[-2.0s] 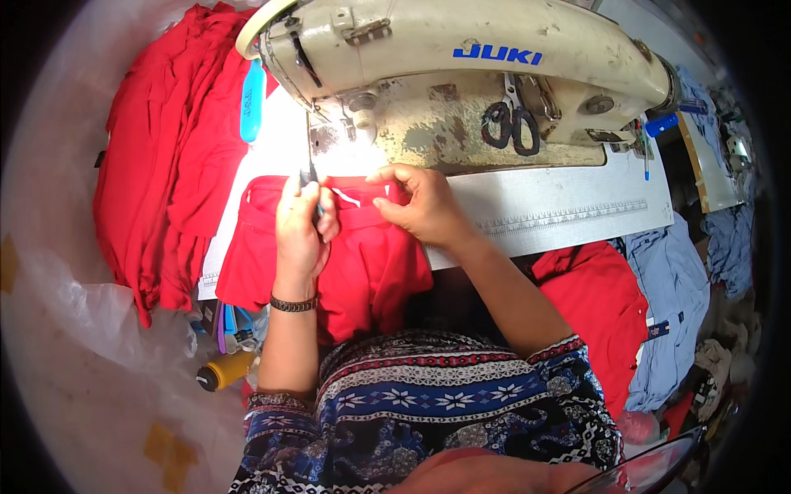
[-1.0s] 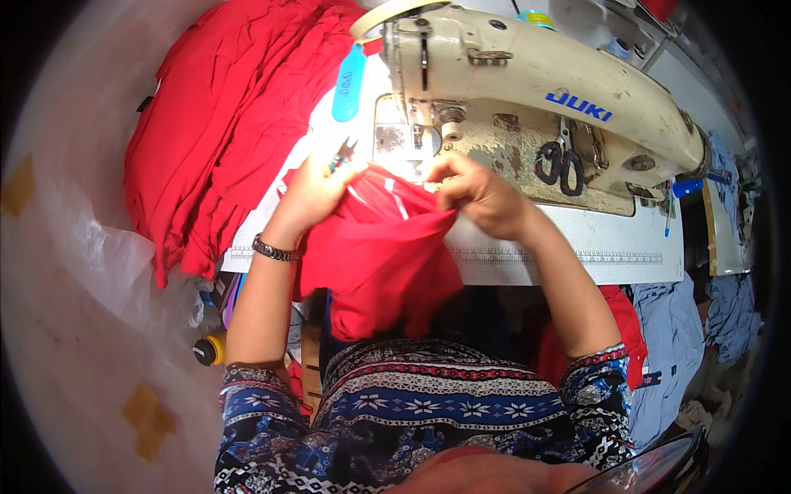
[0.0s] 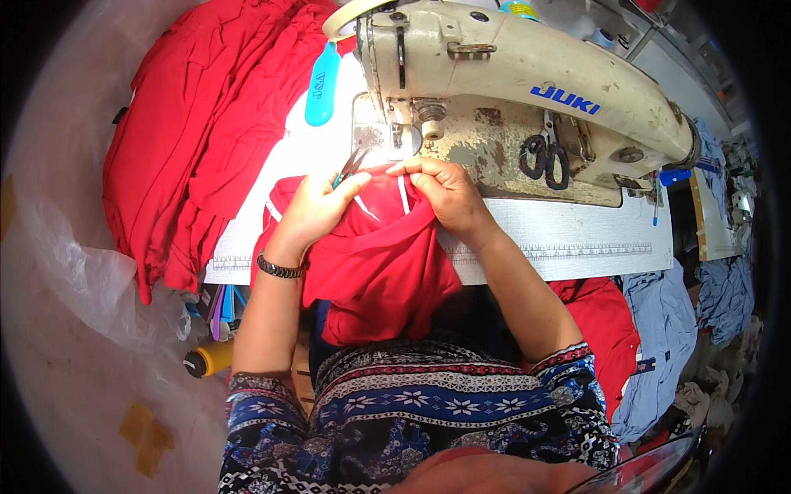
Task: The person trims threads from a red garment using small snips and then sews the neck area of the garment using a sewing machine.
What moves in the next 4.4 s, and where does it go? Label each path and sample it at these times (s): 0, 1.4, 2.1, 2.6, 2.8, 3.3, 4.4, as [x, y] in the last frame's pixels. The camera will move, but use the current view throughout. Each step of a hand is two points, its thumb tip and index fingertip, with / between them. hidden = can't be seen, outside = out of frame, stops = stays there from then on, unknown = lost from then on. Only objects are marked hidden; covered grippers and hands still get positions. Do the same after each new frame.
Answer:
small thread snips with teal handle: [349, 169] [372, 197] [371, 201] [363, 198] [372, 200] [351, 201] [374, 202]
left hand: [365, 178]/[366, 170] [381, 202]/[384, 208] [381, 203]/[384, 212] [377, 200]/[371, 175] [382, 203]/[379, 179] [368, 196]/[368, 176] [380, 207]/[389, 199]

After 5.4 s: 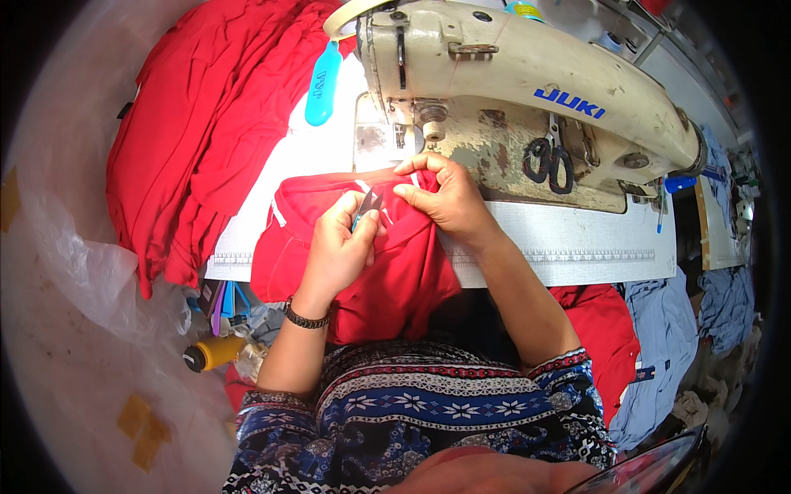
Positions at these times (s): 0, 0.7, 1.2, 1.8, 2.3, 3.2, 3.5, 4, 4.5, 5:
small thread snips with teal handle: [366, 207] [371, 196] [366, 199] [364, 197] [375, 200] [331, 188] [357, 216] [367, 197] [373, 193] [373, 198]
left hand: [373, 210]/[380, 213] [385, 192]/[383, 173] [375, 198]/[373, 191] [368, 210]/[365, 178] [374, 205]/[378, 184] [355, 179]/[344, 156] [350, 209]/[350, 193] [375, 204]/[384, 198] [376, 200]/[382, 196] [380, 210]/[380, 202]
right hand: [399, 189]/[396, 176] [398, 192]/[397, 178] [399, 185]/[395, 181] [400, 189]/[393, 177] [400, 191]/[392, 177] [400, 193]/[396, 178] [403, 202]/[401, 184] [398, 204]/[402, 194] [394, 205]/[404, 181] [398, 205]/[406, 182]

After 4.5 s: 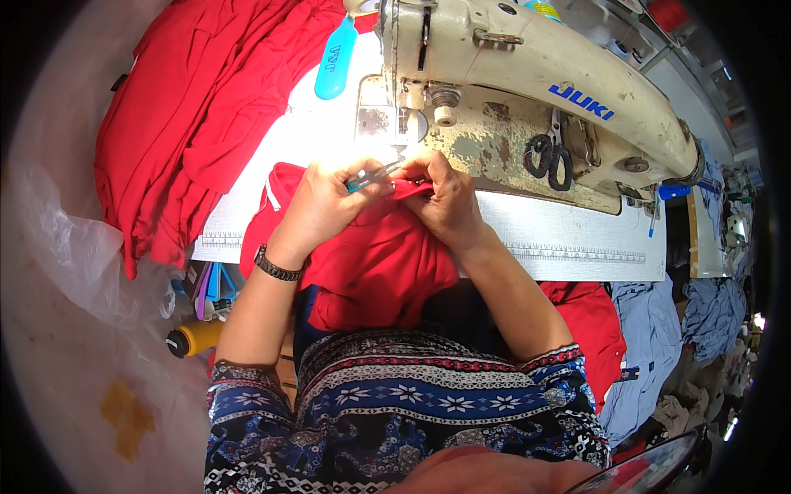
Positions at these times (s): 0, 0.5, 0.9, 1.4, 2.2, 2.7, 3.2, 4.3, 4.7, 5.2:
small thread snips with teal handle: [372, 177] [372, 182] [349, 183] [332, 224] [322, 153] [332, 150] [350, 169] [368, 184] [368, 184] [347, 183]
left hand: [375, 184]/[381, 180] [379, 194]/[379, 186] [365, 197]/[353, 179] [319, 218]/[322, 208] [340, 152]/[335, 154] [347, 147]/[345, 148] [358, 170]/[370, 174] [371, 191]/[379, 195] [371, 188]/[378, 193] [347, 171]/[358, 172]
right hand: [393, 190]/[405, 166] [396, 191]/[407, 168] [405, 186]/[409, 175] [403, 201]/[407, 199] [411, 165]/[399, 159] [404, 167]/[394, 165] [394, 180]/[389, 166] [393, 178]/[386, 163] [392, 178]/[387, 162] [390, 185]/[384, 167]

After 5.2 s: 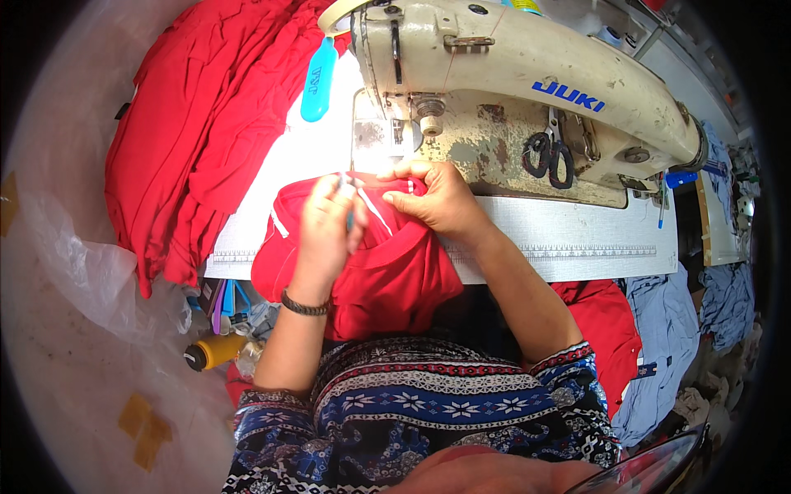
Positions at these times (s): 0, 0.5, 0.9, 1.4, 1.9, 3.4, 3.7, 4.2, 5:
small thread snips with teal handle: [347, 198] [369, 202] [367, 200] [368, 201] [368, 200] [340, 190] [363, 205] [358, 192] [367, 192]
left hand: [346, 186]/[358, 186] [371, 206]/[381, 211] [371, 205]/[379, 208] [371, 206]/[379, 211] [372, 204]/[380, 210] [349, 190]/[359, 191] [365, 206]/[373, 212] [359, 196]/[367, 202] [377, 190]/[379, 178]

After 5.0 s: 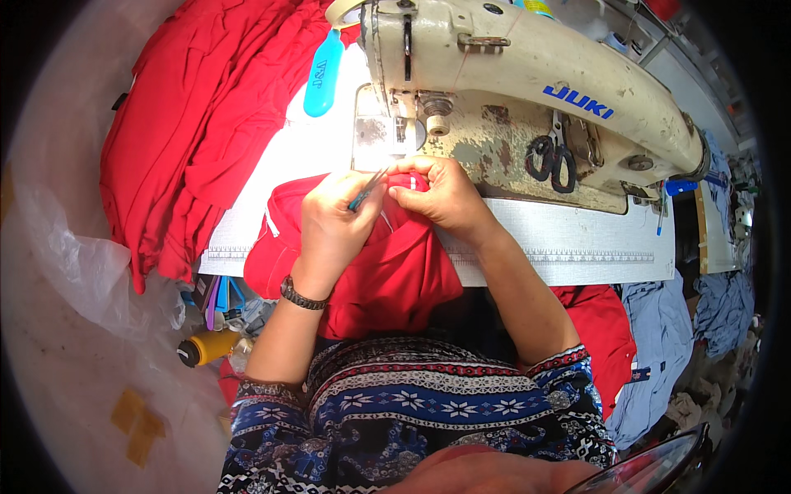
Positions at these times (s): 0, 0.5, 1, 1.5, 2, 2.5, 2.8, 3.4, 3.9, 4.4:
small thread snips with teal handle: [367, 190] [329, 177] [375, 194] [355, 199] [368, 197] [330, 198] [345, 188] [376, 201] [374, 198] [365, 196]
left hand: [377, 189]/[380, 176] [350, 184]/[352, 179] [376, 189]/[372, 182] [361, 199]/[363, 172] [374, 201]/[372, 179] [352, 186]/[356, 172] [351, 195]/[360, 182] [377, 206]/[386, 210] [376, 202]/[386, 206] [368, 196]/[379, 201]

